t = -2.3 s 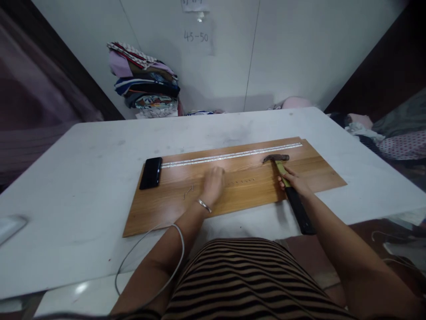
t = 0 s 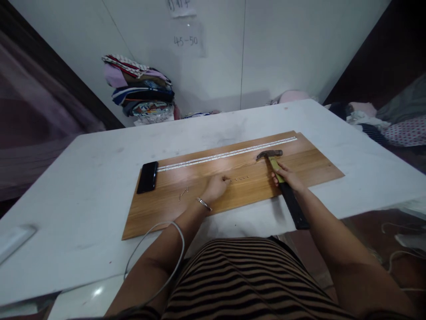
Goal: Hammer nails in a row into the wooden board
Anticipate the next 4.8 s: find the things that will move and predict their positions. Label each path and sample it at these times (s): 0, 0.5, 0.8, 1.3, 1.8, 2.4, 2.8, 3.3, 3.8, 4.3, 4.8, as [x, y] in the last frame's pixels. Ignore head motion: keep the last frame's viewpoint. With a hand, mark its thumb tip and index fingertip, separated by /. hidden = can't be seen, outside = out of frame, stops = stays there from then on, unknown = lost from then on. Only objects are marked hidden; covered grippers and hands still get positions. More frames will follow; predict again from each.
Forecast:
left hand: [229, 181]/[230, 181] [229, 181]/[230, 183] [227, 182]/[230, 182] [228, 181]/[230, 182] [226, 174]/[224, 177] [235, 180]/[235, 182] [234, 180]/[234, 181] [234, 181]/[234, 181] [231, 184]/[233, 185] [232, 186]/[235, 189] [233, 186]/[235, 189]
right hand: [273, 170]/[272, 161] [273, 170]/[273, 161] [273, 170]/[273, 161] [273, 170]/[273, 162] [273, 170]/[271, 161] [273, 170]/[272, 162] [273, 170]/[273, 162] [273, 171]/[272, 161] [269, 177]/[258, 167] [262, 175]/[253, 167] [260, 177]/[251, 171]

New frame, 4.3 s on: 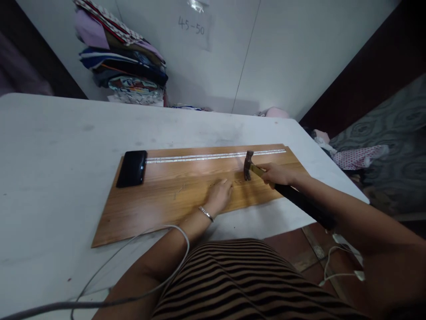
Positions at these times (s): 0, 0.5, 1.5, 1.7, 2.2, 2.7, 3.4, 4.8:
claw hammer with yellow and black handle: [282, 188] [281, 187] [302, 174] [283, 187] [246, 203] [236, 202] [267, 196] [269, 190]
left hand: [230, 188]/[231, 191] [230, 188]/[232, 191] [228, 180]/[228, 181] [214, 172]/[220, 178] [201, 178]/[200, 182] [198, 176]/[198, 180] [179, 178]/[177, 179] [214, 182]/[218, 176]
right hand: [264, 180]/[253, 171] [262, 181]/[251, 175] [266, 171]/[252, 164] [253, 180]/[240, 165] [232, 192]/[223, 172] [229, 199]/[225, 178] [261, 183]/[260, 166] [261, 178]/[260, 168]

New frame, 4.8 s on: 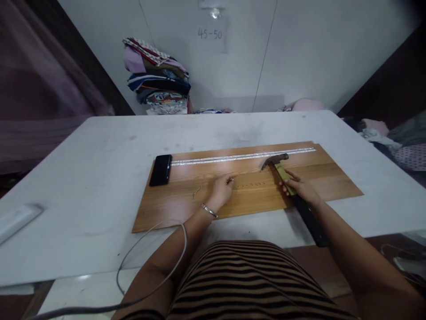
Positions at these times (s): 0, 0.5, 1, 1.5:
left hand: [231, 183]/[235, 178] [238, 184]/[243, 181] [241, 185]/[247, 187] [243, 185]/[251, 182]

